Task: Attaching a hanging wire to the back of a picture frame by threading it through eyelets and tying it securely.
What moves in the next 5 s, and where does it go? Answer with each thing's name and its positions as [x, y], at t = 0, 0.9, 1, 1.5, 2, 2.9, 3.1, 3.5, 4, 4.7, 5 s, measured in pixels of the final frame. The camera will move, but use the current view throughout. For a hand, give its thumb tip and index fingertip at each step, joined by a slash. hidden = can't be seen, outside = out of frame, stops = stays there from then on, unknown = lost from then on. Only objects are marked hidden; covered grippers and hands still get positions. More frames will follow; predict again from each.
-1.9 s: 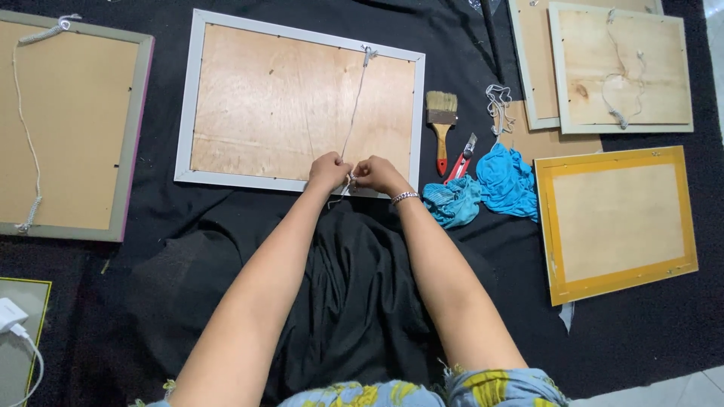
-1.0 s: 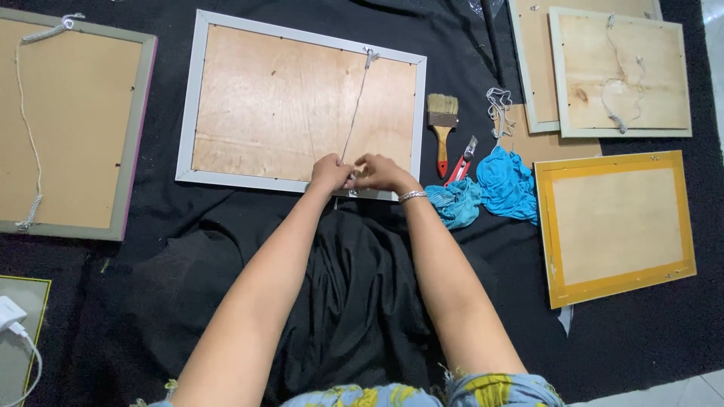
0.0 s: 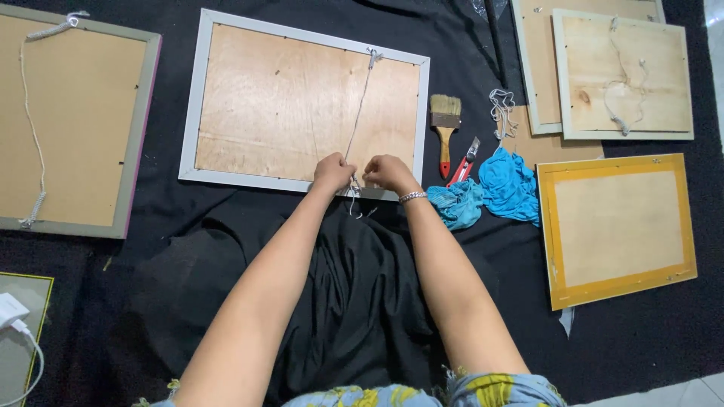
right hand: [367, 180]/[366, 174] [356, 167]/[362, 175] [356, 171]/[360, 175] [356, 173]/[363, 176] [356, 164]/[356, 168] [358, 188]/[356, 180] [364, 174]/[366, 172] [357, 178]/[362, 176] [353, 165]/[356, 180] [357, 183]/[360, 176] [358, 173]/[364, 173]

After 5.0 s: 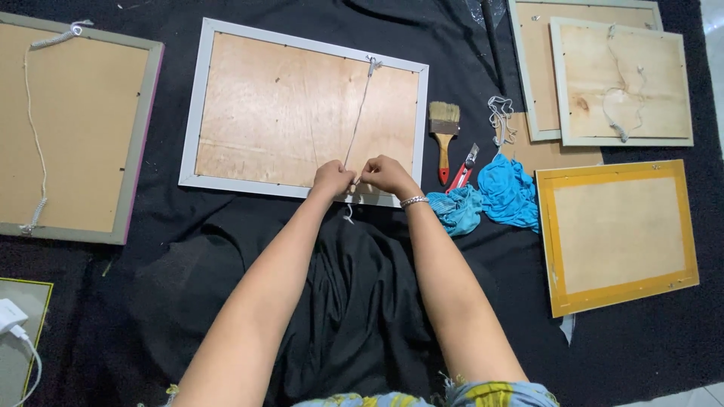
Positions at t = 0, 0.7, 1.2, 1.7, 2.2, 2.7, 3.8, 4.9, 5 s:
right hand: [360, 180]/[366, 179] [352, 173]/[360, 185] [357, 192]/[354, 183] [358, 186]/[360, 183] [360, 160]/[359, 169] [361, 174]/[363, 173] [356, 174]/[360, 181] [358, 188]/[356, 178] [358, 186]/[353, 180]

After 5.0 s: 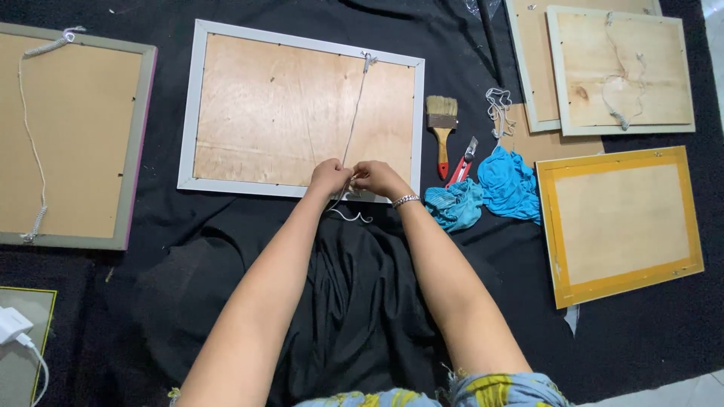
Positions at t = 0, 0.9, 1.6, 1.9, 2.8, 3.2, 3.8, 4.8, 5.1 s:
right hand: [356, 185]/[352, 179] [356, 160]/[359, 168] [360, 177]/[359, 174] [354, 186]/[355, 182] [362, 151]/[361, 158] [351, 159]/[351, 167] [367, 176]/[361, 174] [361, 147]/[358, 156] [360, 148]/[364, 157]

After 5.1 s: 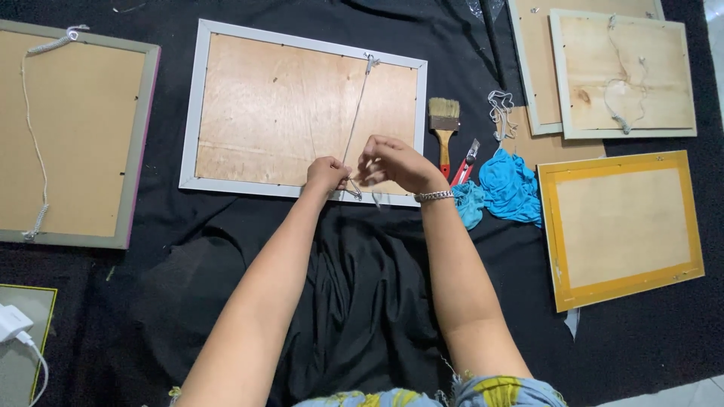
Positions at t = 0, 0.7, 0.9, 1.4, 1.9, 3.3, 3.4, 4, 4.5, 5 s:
right hand: [364, 149]/[369, 158] [351, 183]/[352, 172] [353, 183]/[356, 179] [353, 187]/[352, 174] [359, 160]/[358, 161] [352, 180]/[354, 177] [362, 171]/[363, 168] [363, 158]/[361, 162] [366, 161]/[369, 175] [355, 183]/[355, 181]

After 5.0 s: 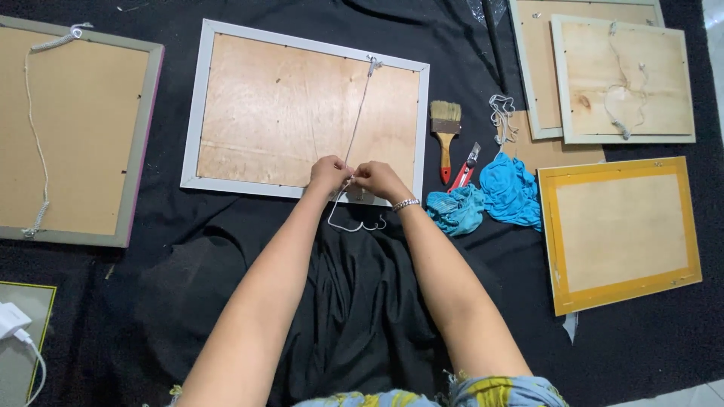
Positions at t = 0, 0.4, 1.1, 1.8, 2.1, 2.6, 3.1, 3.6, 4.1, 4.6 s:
white hanging string: [345, 163] [346, 161] [345, 158] [347, 159] [345, 159] [345, 160] [340, 159] [342, 165] [346, 181] [358, 156]
left hand: [350, 172]/[345, 172] [350, 172]/[345, 171] [349, 175]/[343, 174] [352, 170]/[349, 170] [348, 169]/[346, 169] [349, 168]/[347, 167] [341, 160]/[338, 162] [337, 155]/[335, 159] [329, 151]/[328, 155] [360, 135]/[356, 142]
right hand: [356, 183]/[355, 181] [355, 183]/[358, 181] [351, 171]/[348, 182] [352, 179]/[354, 176] [361, 168]/[361, 169] [355, 173]/[354, 176] [371, 142]/[371, 154] [366, 148]/[367, 150] [493, 116]/[483, 121] [359, 184]/[360, 173]

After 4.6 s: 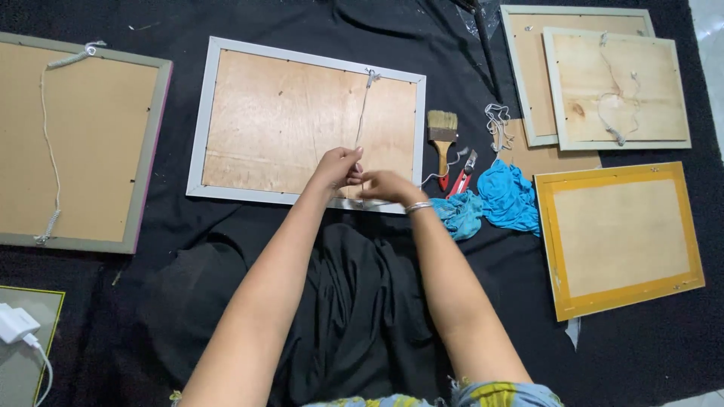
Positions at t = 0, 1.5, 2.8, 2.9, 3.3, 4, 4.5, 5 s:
white picture frame with plywood back: [309, 127] [309, 127] [299, 118] [297, 119] [300, 113] [299, 116] [308, 151] [306, 187]
white hanging string: [360, 170] [383, 148] stops
left hand: [362, 150]/[357, 156] [321, 158]/[308, 157] [293, 170]/[282, 184] [292, 168]/[281, 183] [293, 158]/[271, 168] [315, 149]/[267, 153] [294, 140]/[238, 143] [251, 170]/[195, 159]
right hand: [362, 197]/[362, 186] [414, 140]/[425, 136] [406, 172]/[419, 169] [406, 174]/[417, 171] [406, 169]/[416, 166] [398, 159]/[417, 173] [422, 166]/[421, 189] [476, 150]/[452, 152]

